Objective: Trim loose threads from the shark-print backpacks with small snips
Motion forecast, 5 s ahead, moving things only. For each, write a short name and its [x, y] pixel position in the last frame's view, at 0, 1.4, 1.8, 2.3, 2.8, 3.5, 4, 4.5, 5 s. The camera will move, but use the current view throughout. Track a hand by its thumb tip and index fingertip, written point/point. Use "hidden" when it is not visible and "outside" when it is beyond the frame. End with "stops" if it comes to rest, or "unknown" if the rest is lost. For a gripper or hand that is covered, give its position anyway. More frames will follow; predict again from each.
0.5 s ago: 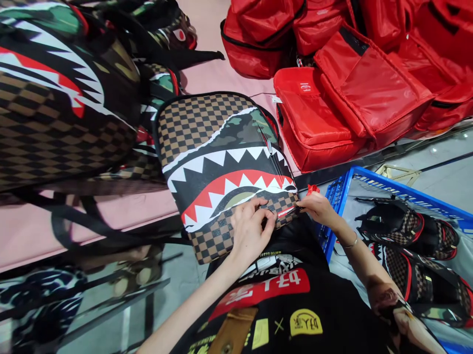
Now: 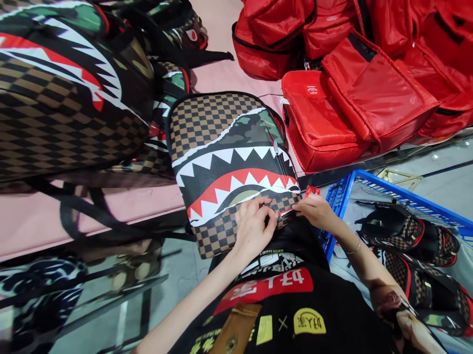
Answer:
small thread snips with red ribbon: [293, 207] [290, 229] [290, 235] [283, 228] [280, 226] [280, 225] [320, 212] [315, 205] [313, 201]
checkered shark-print backpack: [233, 175] [228, 188] [231, 181] [232, 178] stops
left hand: [277, 213]/[274, 220] [268, 215]/[268, 222] [276, 213]/[274, 221] [275, 214]/[274, 223] [274, 214]/[274, 221] [271, 216]/[271, 223] [290, 219]/[292, 216] [299, 256]/[301, 251] [298, 250]/[299, 253]
right hand: [297, 212]/[292, 210] [294, 237]/[285, 236] [298, 236]/[287, 246] [289, 232]/[279, 238] [285, 233]/[278, 236] [284, 231]/[278, 235] [321, 213]/[319, 212] [313, 209]/[313, 207] [310, 206]/[310, 205]

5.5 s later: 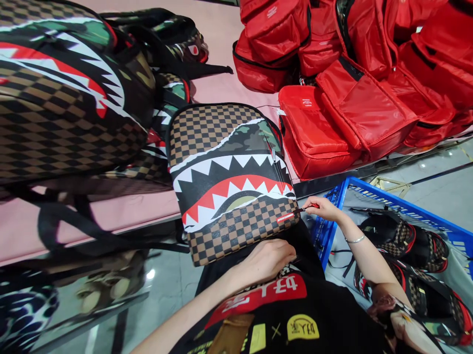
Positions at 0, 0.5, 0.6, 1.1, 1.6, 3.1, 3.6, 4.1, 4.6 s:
small thread snips with red ribbon: [307, 206] [303, 206] [300, 207] [295, 209] [294, 210] [298, 209] [297, 209] [295, 210] [305, 225]
left hand: [295, 256]/[296, 260] [295, 257]/[296, 261] [295, 258]/[296, 261] [295, 258]/[294, 262] [295, 258]/[294, 261] [288, 223]/[293, 222] unknown
right hand: [305, 211]/[304, 210] [299, 212]/[299, 212] [298, 212]/[297, 213] [292, 215]/[292, 215] [293, 214]/[292, 215] [292, 212]/[290, 204] unknown

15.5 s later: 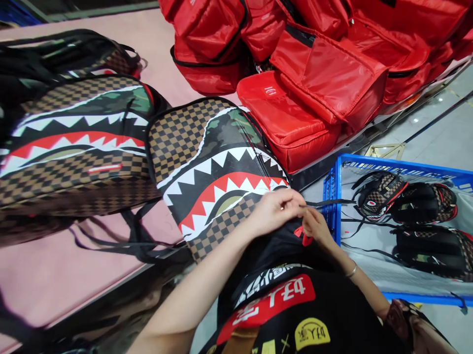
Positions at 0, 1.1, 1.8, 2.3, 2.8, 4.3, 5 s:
small thread snips with red ribbon: [304, 228] [276, 237] [272, 228] [305, 206] [294, 204] [281, 210] [293, 204]
left hand: [304, 211]/[303, 211] [261, 219]/[263, 224] [258, 219]/[261, 224] [282, 248]/[292, 234] [282, 249]/[289, 247] [280, 249]/[288, 246] [280, 250]/[283, 251]
right hand: [303, 211]/[300, 218] [277, 233]/[273, 244] [274, 227]/[271, 236] [304, 212]/[301, 204] [298, 205]/[293, 203] [290, 208]/[282, 207] [294, 206]/[291, 203]

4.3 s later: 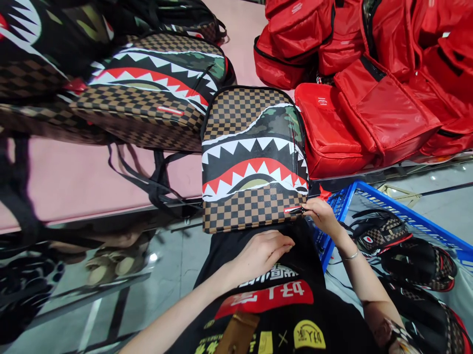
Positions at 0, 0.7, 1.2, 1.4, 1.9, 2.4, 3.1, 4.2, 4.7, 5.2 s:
small thread snips with red ribbon: [298, 210] [310, 209] [313, 207] [311, 206] [314, 205] [309, 206] [298, 210] hidden hidden hidden
checkered shark-print backpack: [254, 162] [254, 162] [254, 162] [254, 163] [253, 163] [252, 162] [252, 164] [250, 180] stops
left hand: [289, 245]/[295, 247] [289, 247]/[290, 249] [289, 214]/[288, 211] [284, 216]/[282, 217] [277, 219]/[276, 222] [273, 220]/[273, 223] [265, 223]/[265, 226] [214, 231]/[224, 215] unknown
right hand: [306, 212]/[300, 208] [311, 212]/[309, 207] [315, 210]/[313, 208] [315, 208]/[314, 207] [315, 208]/[313, 206] [308, 208]/[307, 207] [297, 210]/[297, 210] [297, 130]/[299, 129] [291, 129]/[293, 128] [292, 129]/[292, 130]

